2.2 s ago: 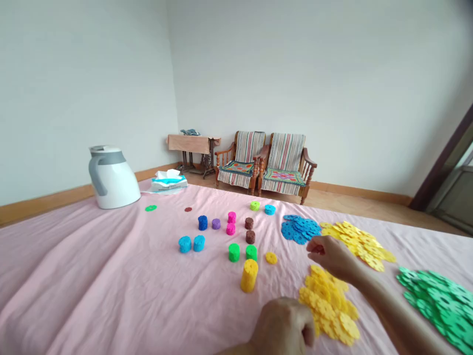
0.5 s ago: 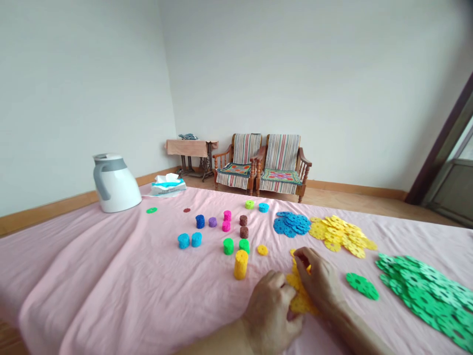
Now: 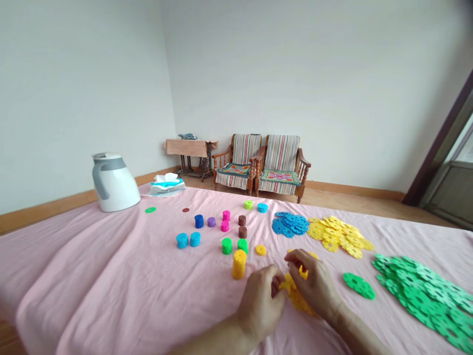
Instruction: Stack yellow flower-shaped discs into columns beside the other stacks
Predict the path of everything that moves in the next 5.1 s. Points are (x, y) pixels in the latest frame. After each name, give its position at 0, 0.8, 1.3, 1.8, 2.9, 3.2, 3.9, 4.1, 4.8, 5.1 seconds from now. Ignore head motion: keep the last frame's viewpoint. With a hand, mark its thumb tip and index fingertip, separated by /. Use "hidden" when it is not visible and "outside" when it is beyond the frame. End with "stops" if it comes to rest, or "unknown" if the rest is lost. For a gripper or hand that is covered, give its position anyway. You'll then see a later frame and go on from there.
tall stack of yellow discs: (239, 264) (239, 264) (239, 264) (239, 264) (240, 267) (241, 268) (240, 267) (234, 266) (213, 253) (213, 253)
yellow flower-shaped disc: hidden (294, 260) (260, 246) hidden hidden hidden hidden hidden hidden hidden
left hand: (281, 293)/(288, 288) (275, 282)/(275, 274) (284, 320)/(285, 319) (285, 320)/(284, 318) (238, 275)/(253, 266) (238, 276)/(250, 269) (240, 276)/(247, 268) (231, 277)/(242, 267) (209, 262)/(220, 251) (210, 261)/(223, 247)
right hand: (292, 266)/(285, 266) (292, 268)/(287, 258) (263, 249)/(259, 246) (264, 248)/(262, 242) (293, 260)/(286, 258) (294, 260)/(287, 262) (291, 261)/(284, 264) (286, 265)/(278, 265) (254, 318)/(241, 285) (254, 318)/(242, 285)

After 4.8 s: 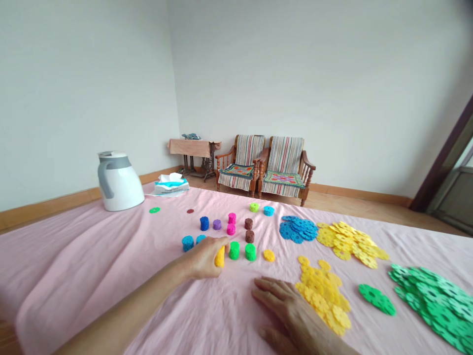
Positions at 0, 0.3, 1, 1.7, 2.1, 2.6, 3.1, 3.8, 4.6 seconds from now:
left hand: (216, 267)/(227, 256) (217, 266)/(231, 252) (220, 272)/(230, 240) (210, 272)/(225, 243) (212, 270)/(224, 244) (217, 264)/(223, 240) (221, 259)/(231, 242) (220, 254)/(231, 247) (233, 241)/(245, 245)

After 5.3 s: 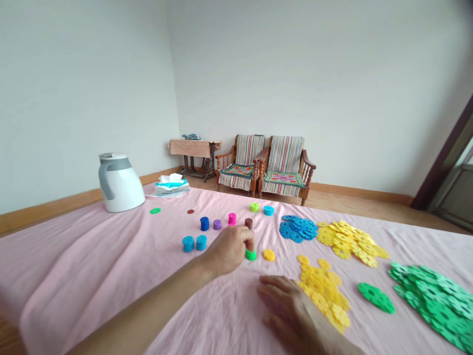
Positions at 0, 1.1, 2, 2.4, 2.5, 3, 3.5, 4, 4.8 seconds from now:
short stack of yellow discs: (269, 254) (269, 254) (269, 254) (270, 254) (270, 254) (270, 254) (272, 267) (270, 273) (270, 273)
yellow flower-shaped disc: (303, 259) (285, 248) (268, 250) hidden hidden hidden hidden hidden hidden
left hand: (241, 250)/(252, 259) (279, 318)/(280, 327) (279, 317)/(281, 329) (279, 317)/(282, 329) (279, 317)/(282, 329) (278, 316)/(282, 328) (254, 273)/(267, 268) (267, 284)/(273, 263) (267, 280)/(273, 277)
right hand: (272, 313)/(257, 296) (290, 248)/(289, 250) (272, 259)/(261, 247) (272, 259)/(262, 257) (272, 259)/(262, 258) (273, 260)/(264, 254) (269, 272)/(267, 270) (290, 285)/(278, 264) (306, 268)/(307, 268)

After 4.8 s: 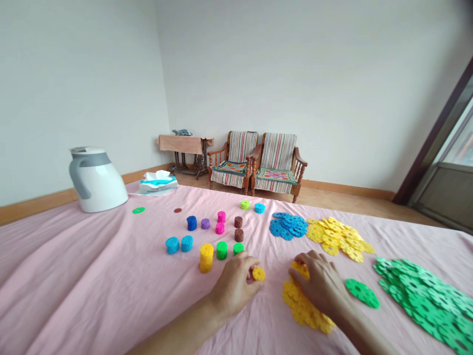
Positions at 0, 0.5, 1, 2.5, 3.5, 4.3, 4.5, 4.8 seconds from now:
yellow flower-shaped disc: (298, 267) (295, 273) (262, 270) hidden hidden hidden hidden hidden
yellow flower-shaped disc: (312, 261) (312, 261) (312, 261) (313, 262) (261, 269) hidden hidden hidden
right hand: (295, 267)/(296, 267) (295, 265)/(294, 268) (268, 266)/(267, 268) (312, 263)/(313, 259) (264, 264)/(264, 268) (274, 268)/(271, 273) (268, 263)/(268, 264) (266, 264)/(266, 264)

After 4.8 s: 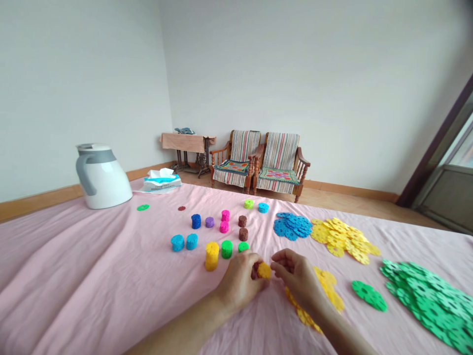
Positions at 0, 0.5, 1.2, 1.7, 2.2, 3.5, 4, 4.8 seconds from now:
left hand: (263, 281)/(265, 276) (264, 280)/(266, 274) (266, 287)/(271, 268) (266, 286)/(269, 274) stops
right hand: (272, 263)/(271, 264) (281, 281)/(271, 276) (298, 277)/(291, 276) (299, 299)/(290, 288) (298, 284)/(295, 286) (283, 268)/(281, 271) (294, 284)/(293, 282) (285, 275)/(275, 276)

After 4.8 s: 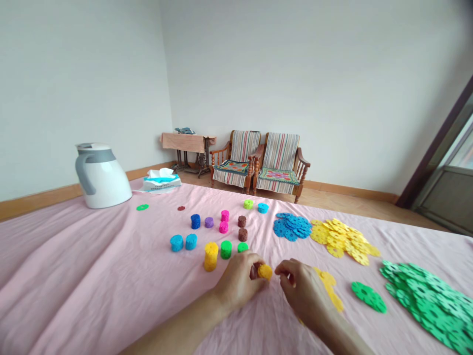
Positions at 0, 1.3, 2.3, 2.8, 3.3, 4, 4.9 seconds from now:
yellow flower-shaped disc: hidden (309, 273) (300, 257) (263, 267) hidden hidden hidden
yellow flower-shaped disc: hidden hidden hidden hidden (293, 297) (294, 295) (265, 268)
right hand: (285, 276)/(275, 277) (314, 267)/(309, 266) (300, 254)/(305, 258) (267, 266)/(270, 269) (281, 260)/(282, 265) (303, 300)/(293, 292) (267, 265)/(271, 267)

